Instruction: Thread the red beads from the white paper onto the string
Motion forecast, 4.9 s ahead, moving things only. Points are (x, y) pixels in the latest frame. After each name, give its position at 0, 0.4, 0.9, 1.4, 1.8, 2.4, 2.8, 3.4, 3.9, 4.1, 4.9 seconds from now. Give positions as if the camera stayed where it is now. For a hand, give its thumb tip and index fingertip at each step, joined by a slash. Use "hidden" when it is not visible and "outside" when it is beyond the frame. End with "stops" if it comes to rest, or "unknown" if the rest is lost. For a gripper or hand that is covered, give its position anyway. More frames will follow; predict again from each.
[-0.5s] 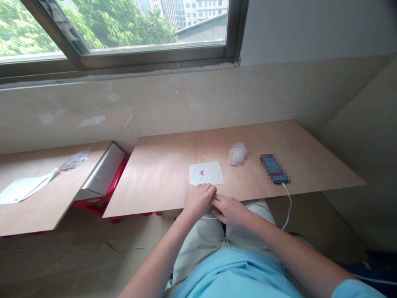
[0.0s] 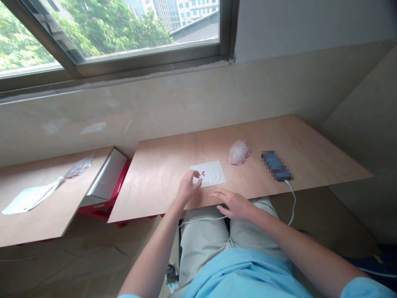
right hand: (220, 207)/(210, 197) (215, 183)/(210, 182) (203, 172)/(202, 172) (202, 167)/(201, 169) (203, 176)/(204, 176) (203, 172)/(201, 172) (204, 172)/(204, 173) (205, 173)/(201, 172) (206, 161)/(206, 164) (199, 168)/(199, 171) (195, 172)/(195, 172)

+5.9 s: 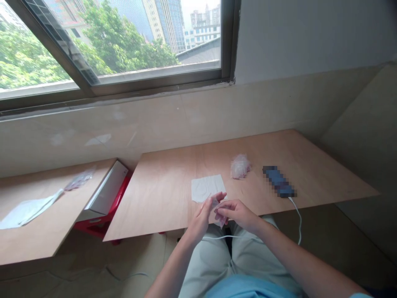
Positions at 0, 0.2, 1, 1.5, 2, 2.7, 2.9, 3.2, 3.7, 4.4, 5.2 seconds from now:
small clear zip bag: (218, 215) (218, 216) (222, 214) (220, 212) (223, 215) (224, 215) (222, 215) (221, 224) (223, 226) (222, 226) (222, 217)
left hand: (211, 200)/(223, 196) (210, 203)/(218, 200) (224, 215)/(223, 215) (216, 208)/(216, 208) (223, 216)/(223, 215) (223, 218)/(224, 212) (222, 220)/(224, 212) (220, 226)/(225, 222) (222, 229)/(227, 219) (226, 225)/(227, 214) (223, 218)/(222, 209)
right hand: (218, 212)/(216, 217) (219, 215)/(217, 218) (226, 212)/(224, 213) (225, 212)/(224, 212) (226, 210)/(223, 214) (229, 209)/(230, 208) (230, 208)/(228, 203) (231, 220)/(225, 212) (229, 225)/(229, 229) (229, 223)/(230, 232) (228, 213)/(227, 214)

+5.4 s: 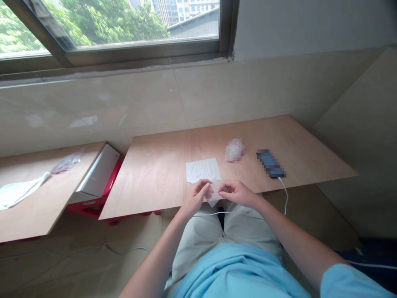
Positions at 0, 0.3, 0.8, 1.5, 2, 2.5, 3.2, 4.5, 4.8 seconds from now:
small clear zip bag: (213, 194) (214, 196) (215, 194) (218, 197) (216, 195) (211, 182) (236, 158) (236, 163) (236, 163)
left hand: (210, 185)/(212, 185) (212, 187)/(212, 188) (212, 189)/(213, 192) (216, 194)/(217, 196) (213, 192)/(214, 195) (196, 179)/(198, 181) (213, 195)/(216, 187) (222, 202)/(223, 187) (220, 199)/(222, 185)
right hand: (220, 193)/(220, 194) (220, 191)/(219, 191) (219, 191)/(217, 186) (219, 193)/(218, 195) (219, 193)/(220, 195) (220, 186)/(221, 185) (238, 157)/(239, 153) (221, 204)/(209, 198) (219, 200)/(207, 196)

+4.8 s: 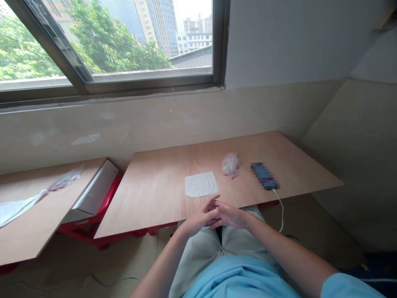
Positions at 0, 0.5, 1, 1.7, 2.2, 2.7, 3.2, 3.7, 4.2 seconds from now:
small clear zip bag: hidden hidden hidden (231, 171) (233, 170) (210, 200) (207, 194) (214, 208) (214, 205)
left hand: (218, 209)/(220, 196) (217, 212)/(220, 199) (216, 210)/(220, 199) (212, 201)/(213, 199) (208, 196)/(209, 196) (205, 199)/(206, 202) (206, 198)/(206, 202) (217, 209)/(215, 212) (214, 207)/(214, 212)
right hand: (218, 209)/(206, 207) (216, 212)/(204, 209) (216, 209)/(204, 208) (229, 174)/(234, 167) (232, 173)/(235, 167) (218, 207)/(212, 199) (217, 202)/(213, 196) (212, 206)/(217, 210) (213, 206)/(214, 212)

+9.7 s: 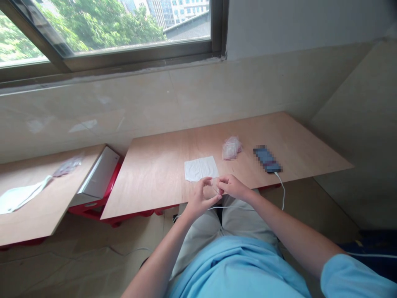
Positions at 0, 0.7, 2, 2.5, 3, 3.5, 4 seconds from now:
small clear zip bag: (214, 187) (211, 187) (199, 166) (198, 161) (198, 164) stops
left hand: (219, 196)/(213, 180) (217, 192)/(212, 180) (199, 171)/(199, 164) (197, 157)/(199, 158) (198, 166)/(193, 164) (195, 163)/(197, 161) (193, 165)/(197, 161)
right hand: (217, 186)/(222, 192) (215, 183)/(221, 190) (203, 170)/(200, 159) (204, 169)/(202, 157) (204, 170)/(202, 157) (201, 171)/(199, 159) (200, 171)/(198, 159)

